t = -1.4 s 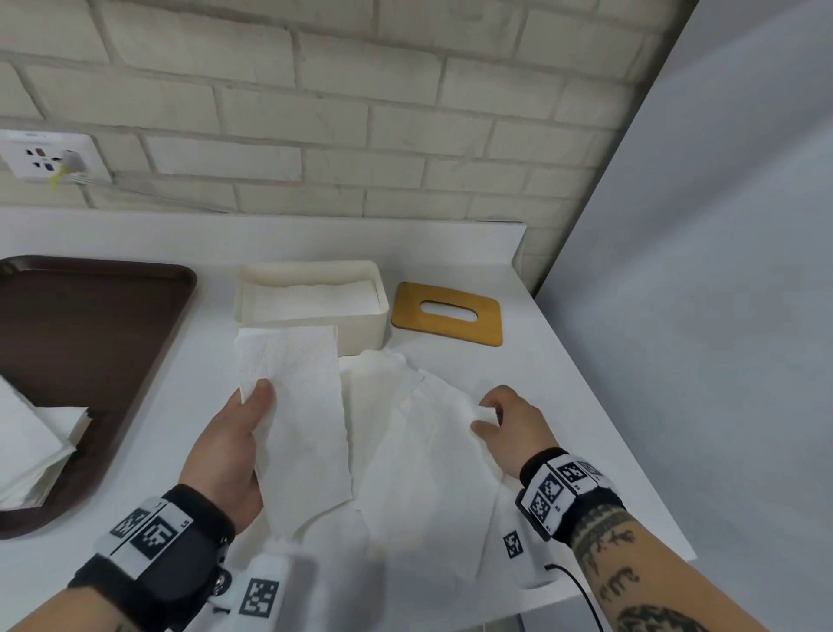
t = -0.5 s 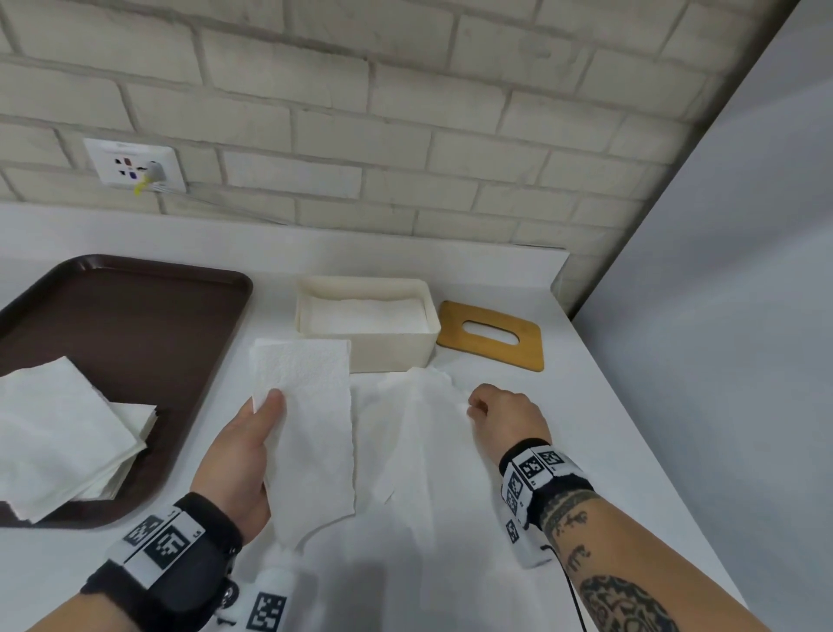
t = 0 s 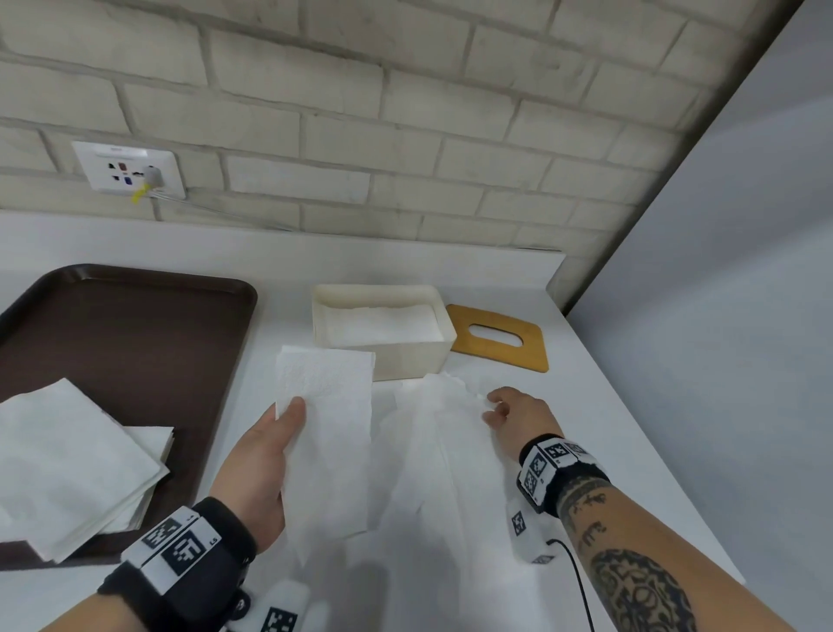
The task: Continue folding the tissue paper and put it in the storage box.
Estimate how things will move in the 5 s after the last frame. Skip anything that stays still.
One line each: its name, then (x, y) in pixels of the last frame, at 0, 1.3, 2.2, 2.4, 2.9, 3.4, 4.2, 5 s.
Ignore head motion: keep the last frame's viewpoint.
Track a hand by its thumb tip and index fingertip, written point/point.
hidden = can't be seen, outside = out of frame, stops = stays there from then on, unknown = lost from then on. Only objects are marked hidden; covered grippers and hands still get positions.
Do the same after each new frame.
stack of folded white tissues: (327, 443) (363, 432) (388, 434) (395, 433) (381, 411) (302, 430) (304, 442) (410, 395)
white tissue sheet: (462, 469) (470, 400) (395, 433) (400, 433) hidden hidden hidden hidden
left hand: (301, 399)/(325, 393) (334, 392)/(347, 379) (342, 382)/(385, 386) (364, 376)/(395, 376) (346, 367)/(368, 356) (244, 459)/(217, 426) (249, 464)/(226, 417) (387, 370)/(386, 307)
right hand: (491, 413)/(490, 400) (489, 334)/(476, 338) (420, 331)/(402, 334) (420, 333)/(404, 337) (404, 371)/(418, 343) (376, 419)/(378, 407) (368, 454)/(352, 435) (425, 384)/(422, 385)

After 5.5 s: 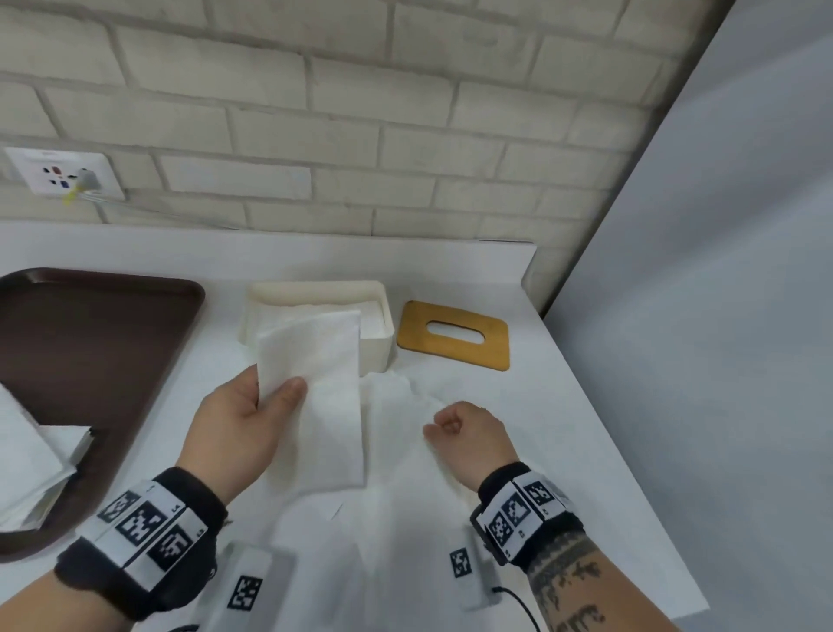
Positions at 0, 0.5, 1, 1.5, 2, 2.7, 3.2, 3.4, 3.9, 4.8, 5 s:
stack of folded white tissues: (316, 397) (267, 404) (273, 398) (279, 390) (307, 411) (258, 379) (249, 390) (245, 393) (261, 391) (317, 377) (358, 383)
white tissue sheet: (414, 482) (399, 488) (396, 482) (327, 374) (305, 410) hidden hidden hidden hidden hidden hidden
white tissue sheet: hidden hidden hidden hidden hidden (404, 489) (397, 488) (379, 466) (297, 374) hidden hidden
left hand: (294, 375)/(301, 384) (243, 385)/(250, 394) (249, 380)/(259, 388) (267, 362)/(291, 343) (253, 367)/(298, 362) (219, 349)/(244, 340) (210, 359)/(237, 354) (205, 361)/(232, 353) (242, 350)/(273, 331) (271, 350)/(294, 327) (304, 388)/(297, 357)
right hand: (424, 424)/(432, 419) (420, 445)/(434, 444) (423, 418)/(439, 426) (367, 325)/(366, 313) (322, 333)/(327, 326) (417, 419)/(428, 420) (419, 441)/(427, 447) (409, 421)/(419, 434) (331, 316)/(327, 306) (359, 448)/(375, 417) (434, 411)/(435, 402)

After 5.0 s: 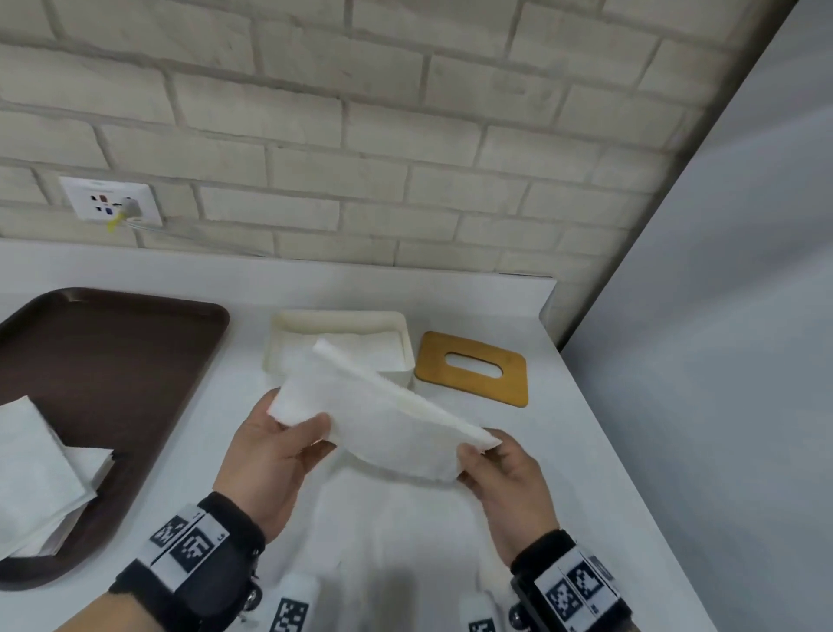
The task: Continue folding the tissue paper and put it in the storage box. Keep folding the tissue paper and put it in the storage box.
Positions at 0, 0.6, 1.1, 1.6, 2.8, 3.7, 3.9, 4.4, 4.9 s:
stack of folded white tissues: (380, 420) (389, 469) (393, 470) (408, 463) (336, 337) (335, 356) (346, 346) stops
stack of folded white tissues: hidden hidden hidden hidden (349, 487) (319, 471) (309, 463) (337, 381) (318, 443)
left hand: (327, 422)/(321, 390) (327, 467)/(324, 448) (345, 475)/(340, 438) (368, 470)/(369, 431) (280, 494)/(265, 497) (251, 465)/(271, 451) (260, 421)/(263, 424) (330, 362)/(308, 314) (302, 401)/(319, 413)
right hand: (456, 451)/(457, 442) (441, 477)/(447, 463) (454, 478)/(458, 444) (456, 466)/(467, 396) (341, 298)/(337, 288) (349, 344)/(367, 358) (340, 348)/(365, 374) (351, 372)/(348, 364) (438, 457)/(444, 453)

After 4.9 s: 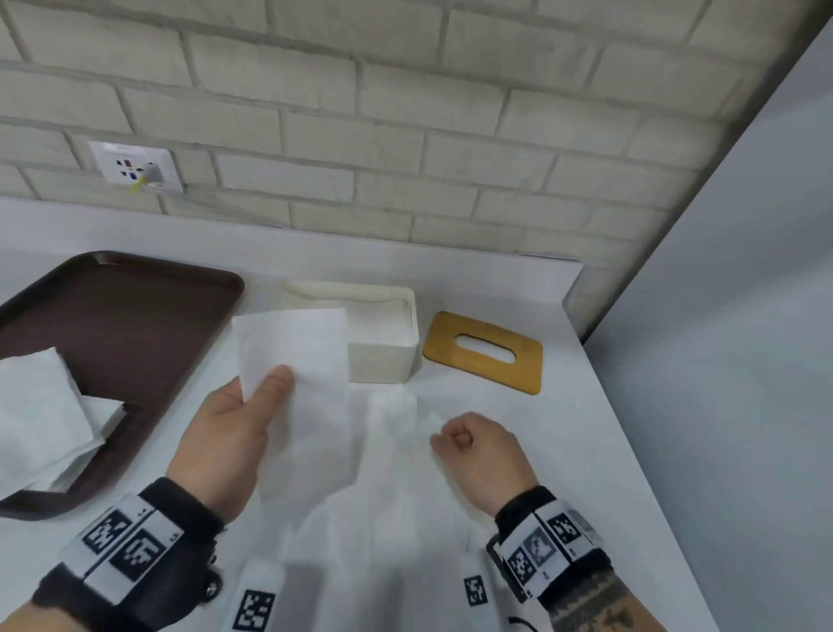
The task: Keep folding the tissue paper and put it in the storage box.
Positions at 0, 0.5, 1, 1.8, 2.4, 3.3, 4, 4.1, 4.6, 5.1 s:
stack of folded white tissues: (302, 407) (261, 419) (290, 415) (317, 432) (319, 428) (296, 451) (313, 437) (319, 440) (319, 435) (289, 431)
white tissue sheet: (436, 489) (397, 508) (356, 406) (310, 431) hidden hidden hidden hidden hidden hidden
white tissue sheet: hidden hidden hidden hidden hidden (413, 528) (451, 375) (437, 345) (323, 431) hidden
left hand: (288, 364)/(307, 378) (255, 376)/(272, 389) (278, 370)/(303, 365) (299, 375)/(339, 373) (288, 362)/(336, 380) (269, 389)/(298, 381) (290, 372)/(320, 367) (297, 370)/(331, 366) (283, 357)/(338, 368) (260, 371)/(286, 366)
right hand: (432, 435)/(440, 432) (426, 454)/(431, 461) (392, 361)/(384, 349) (343, 370)/(370, 331) (338, 398)/(367, 376) (476, 456)/(479, 451) (491, 346)/(474, 332) (476, 322)/(462, 320) (361, 396)/(358, 412) (445, 452)/(452, 449)

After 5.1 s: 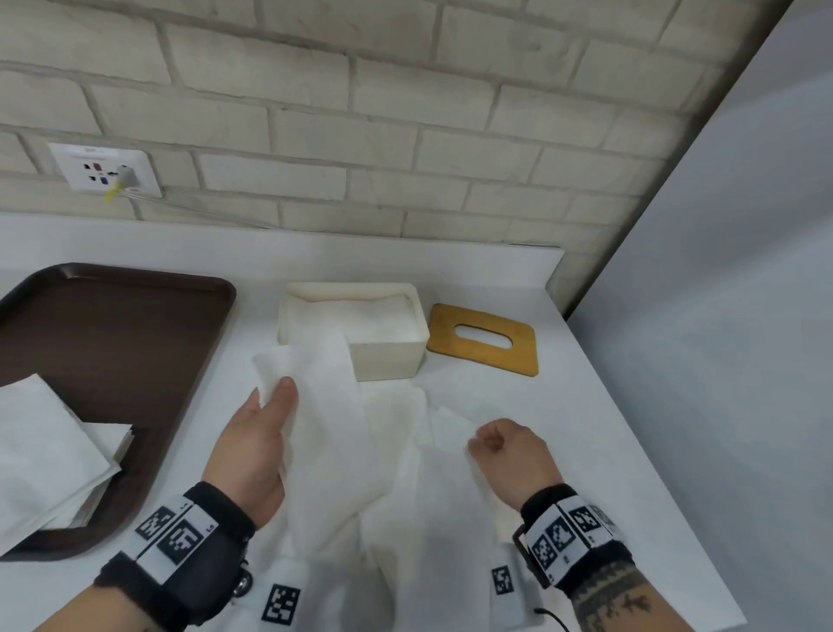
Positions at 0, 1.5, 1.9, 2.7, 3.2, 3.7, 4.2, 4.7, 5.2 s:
stack of folded white tissues: (325, 437) (336, 432) (350, 422) (349, 417) (331, 428) (339, 437) (372, 439) (378, 439) (390, 392)
white tissue sheet: (442, 515) (372, 435) (362, 421) hidden hidden hidden hidden hidden hidden
white tissue sheet: hidden hidden hidden (469, 469) (473, 464) (475, 366) (383, 434) hidden hidden
left hand: (289, 380)/(312, 372) (308, 347)/(360, 355) (327, 354)/(358, 343) (295, 355)/(331, 354) (274, 375)/(309, 369) (289, 370)/(323, 370) (319, 371)/(370, 384) (353, 372)/(384, 377) (333, 376)/(332, 352)
right hand: (470, 440)/(474, 436) (359, 329)/(353, 325) (348, 334)/(346, 322) (467, 428)/(470, 412) (495, 441)/(500, 443) (498, 353)/(499, 339) (422, 398)/(415, 386) (398, 413)/(406, 391) (456, 429)/(456, 404)

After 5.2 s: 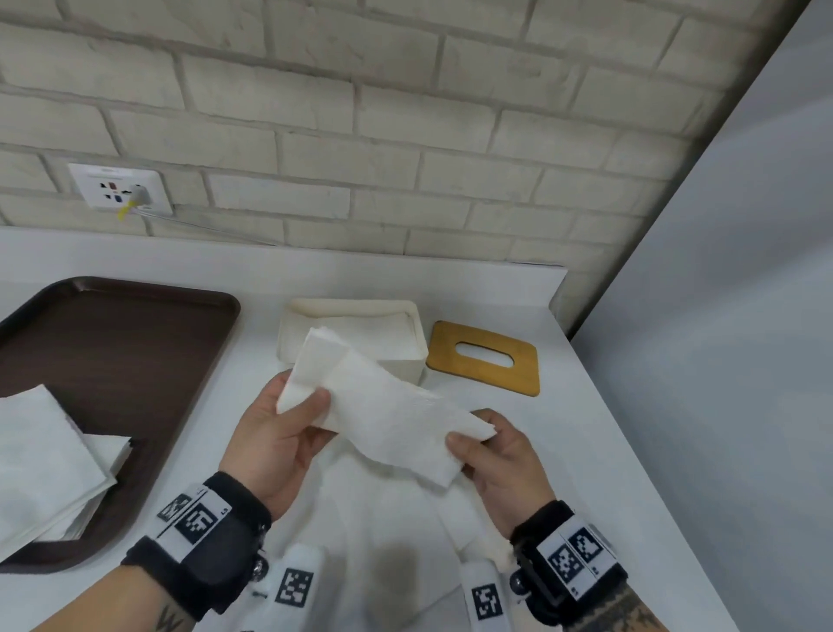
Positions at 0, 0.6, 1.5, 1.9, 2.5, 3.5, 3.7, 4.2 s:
stack of folded white tissues: (384, 410) (390, 458) (305, 421) (272, 424) (317, 416) (278, 403) (303, 418) (347, 420)
white tissue sheet: hidden hidden (382, 509) (382, 508) (433, 489) (390, 440) (366, 402) (351, 420)
left hand: (328, 393)/(328, 369) (345, 469)/(340, 427) (295, 399)/(302, 407) (253, 402)/(263, 409) (293, 397)/(300, 403) (257, 382)/(272, 374) (291, 381)/(312, 370) (309, 369)/(345, 368)
right hand: (448, 450)/(451, 424) (428, 475)/(445, 440) (388, 461)/(404, 453) (406, 471)/(415, 463) (460, 455)/(464, 466) (425, 427)/(413, 417) (415, 374)/(402, 366) (390, 383)/(383, 390)

